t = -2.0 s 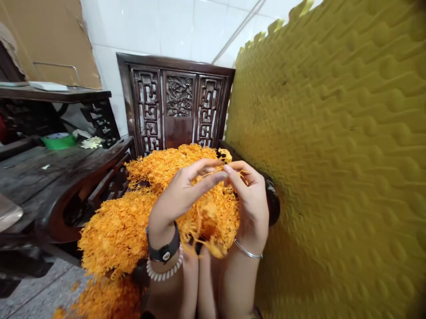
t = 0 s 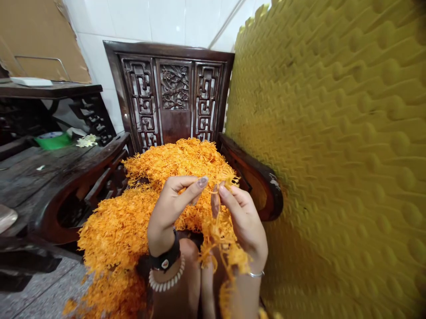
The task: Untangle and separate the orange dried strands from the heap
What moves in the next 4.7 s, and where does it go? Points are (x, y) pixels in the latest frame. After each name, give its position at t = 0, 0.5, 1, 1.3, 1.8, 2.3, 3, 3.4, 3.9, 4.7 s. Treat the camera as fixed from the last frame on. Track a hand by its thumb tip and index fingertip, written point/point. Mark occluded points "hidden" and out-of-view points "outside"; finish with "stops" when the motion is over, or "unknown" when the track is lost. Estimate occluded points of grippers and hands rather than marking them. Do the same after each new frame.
orange branched strand sprig: (221, 232) (228, 224) (223, 237) (220, 244) (218, 243) (219, 247) (212, 244) (217, 244) (225, 237) (227, 244)
handful of small orange florets: hidden hidden hidden (146, 187) (146, 175) (180, 179) (203, 196) hidden hidden hidden
left hand: (207, 180)/(194, 204) (208, 169)/(199, 196) unknown
right hand: (218, 185)/(214, 207) (238, 193)/(237, 215) unknown

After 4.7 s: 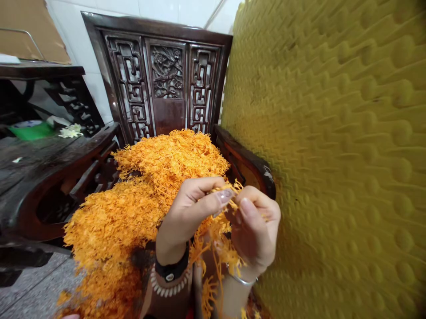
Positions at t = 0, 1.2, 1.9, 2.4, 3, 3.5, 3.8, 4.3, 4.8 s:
orange branched strand sprig: (218, 239) (212, 247) (207, 250) (216, 244) (262, 253) (225, 245) (215, 246) (217, 244) (222, 250)
handful of small orange florets: hidden hidden hidden hidden (235, 185) (214, 178) (211, 183) (206, 190) (206, 191)
left hand: (225, 187)/(219, 208) (227, 193)/(217, 216) (234, 193)/(217, 221) (225, 161)/(219, 183) (234, 173)/(231, 202) (230, 177)/(222, 195) (193, 161)/(195, 181) (242, 194)/(226, 187) (225, 188)/(217, 216)
right hand: (240, 195)/(236, 215) (232, 198)/(229, 215) (248, 207)/(241, 231) (256, 185)/(247, 208) (316, 211)/(322, 238) (259, 195)/(253, 165) (235, 189)/(228, 184) (213, 199)/(225, 163) (222, 219)/(227, 233)

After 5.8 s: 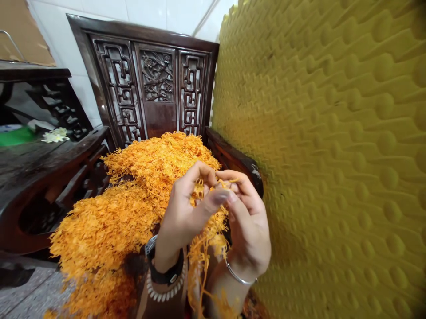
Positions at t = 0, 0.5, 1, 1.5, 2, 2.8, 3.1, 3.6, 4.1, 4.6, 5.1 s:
orange branched strand sprig: (210, 237) (211, 230) (213, 232) (226, 249) (200, 225) (217, 201) (211, 190) (209, 197) (213, 211) (223, 228) (224, 236)
handful of small orange florets: (198, 190) (185, 185) (172, 180) (160, 175) hidden hidden hidden hidden hidden (207, 200) (161, 184)
left hand: (220, 181)/(218, 187) (212, 171)/(206, 187) (223, 176)/(211, 195) (172, 155)/(168, 188) (187, 161)/(196, 171) (219, 184)/(216, 175) (213, 178)/(204, 167) (217, 181)/(211, 174) (218, 186)/(214, 197) (206, 182)/(205, 201) (164, 169)/(162, 194)
right hand: (228, 191)/(222, 175) (225, 188)/(222, 182) (221, 182)/(219, 185) (242, 188)/(241, 208) (241, 175)/(231, 175) (270, 175)/(248, 159) (227, 186)/(220, 173) (222, 177)/(220, 181) (225, 176)/(222, 196) (248, 179)/(233, 206) (252, 172)/(237, 197)

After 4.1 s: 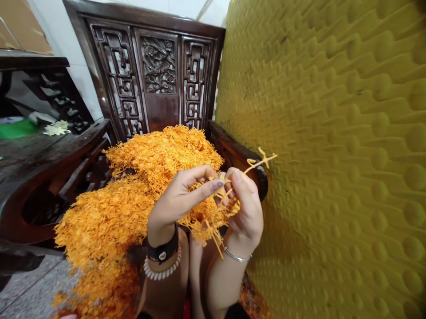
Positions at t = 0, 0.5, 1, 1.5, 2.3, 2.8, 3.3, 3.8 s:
orange branched strand sprig: (216, 208) (227, 227) (228, 235) (220, 233) (220, 228) (218, 227) (225, 223) (224, 212)
handful of small orange florets: hidden (210, 197) (162, 179) (188, 193) (207, 186) (203, 189) (199, 186) (196, 183)
left hand: (222, 183)/(218, 194) (210, 178)/(208, 198) (164, 163)/(163, 190) (198, 176)/(198, 188) (207, 164)/(226, 186) (231, 185)/(223, 197) (223, 166)/(215, 189) (225, 175)/(208, 189)
right hand: (230, 172)/(226, 193) (257, 175)/(237, 204) (261, 168)/(242, 194) (239, 170)/(221, 185) (249, 164)/(232, 150) (238, 168)/(222, 176) (247, 181)/(240, 189) (243, 169)/(228, 172)

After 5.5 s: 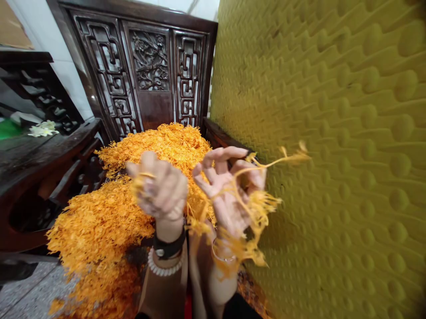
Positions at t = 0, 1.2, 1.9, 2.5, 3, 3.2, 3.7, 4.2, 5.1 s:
orange branched strand sprig: (246, 208) (199, 197) (202, 187) (184, 197) (198, 221) (199, 218) (199, 217) (197, 221) (237, 229)
handful of small orange florets: hidden hidden hidden hidden hidden hidden (177, 182) (173, 183) (169, 169)
left hand: (187, 162)/(191, 185) (206, 164)/(205, 171) (200, 152)/(199, 161) (190, 158)/(176, 180) (174, 157)/(179, 188) (193, 169)/(183, 193) (207, 182)/(185, 188) (168, 160)/(171, 184) (159, 145)/(167, 173)
right hand: (258, 166)/(246, 183) (218, 161)/(208, 173) (193, 175)/(193, 175) (177, 187)/(184, 189) (185, 188)/(185, 199) (187, 187)/(190, 197) (187, 184)/(193, 199) (181, 199)/(185, 209) (233, 195)/(235, 211)

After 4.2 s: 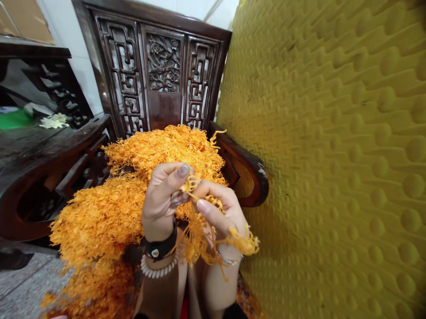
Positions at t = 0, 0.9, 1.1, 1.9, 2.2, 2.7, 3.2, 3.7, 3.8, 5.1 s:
orange branched strand sprig: (210, 226) (250, 237) (233, 216) (227, 209) (213, 208) (209, 228) (263, 249) (236, 203) (234, 203) (232, 237)
handful of small orange florets: (186, 186) (183, 171) (199, 180) (211, 196) (207, 194) (199, 190) (176, 168) (167, 173) (170, 176) (201, 205)
left hand: (183, 162)/(183, 186) (175, 148)/(179, 175) (197, 159)/(192, 174) (241, 195)/(225, 196) (219, 170)/(213, 195) (228, 184)/(220, 201) (175, 154)/(169, 186) (166, 150)/(179, 149) (174, 156)/(186, 163) (187, 225)/(190, 227)
right hand: (194, 202)/(198, 212) (247, 202)/(247, 219) (232, 181)/(230, 190) (218, 199)/(238, 173) (209, 196)/(219, 175) (214, 200)/(218, 213) (272, 221)/(267, 231) (253, 175)/(241, 177) (252, 174)/(243, 179) (270, 183)/(263, 221)

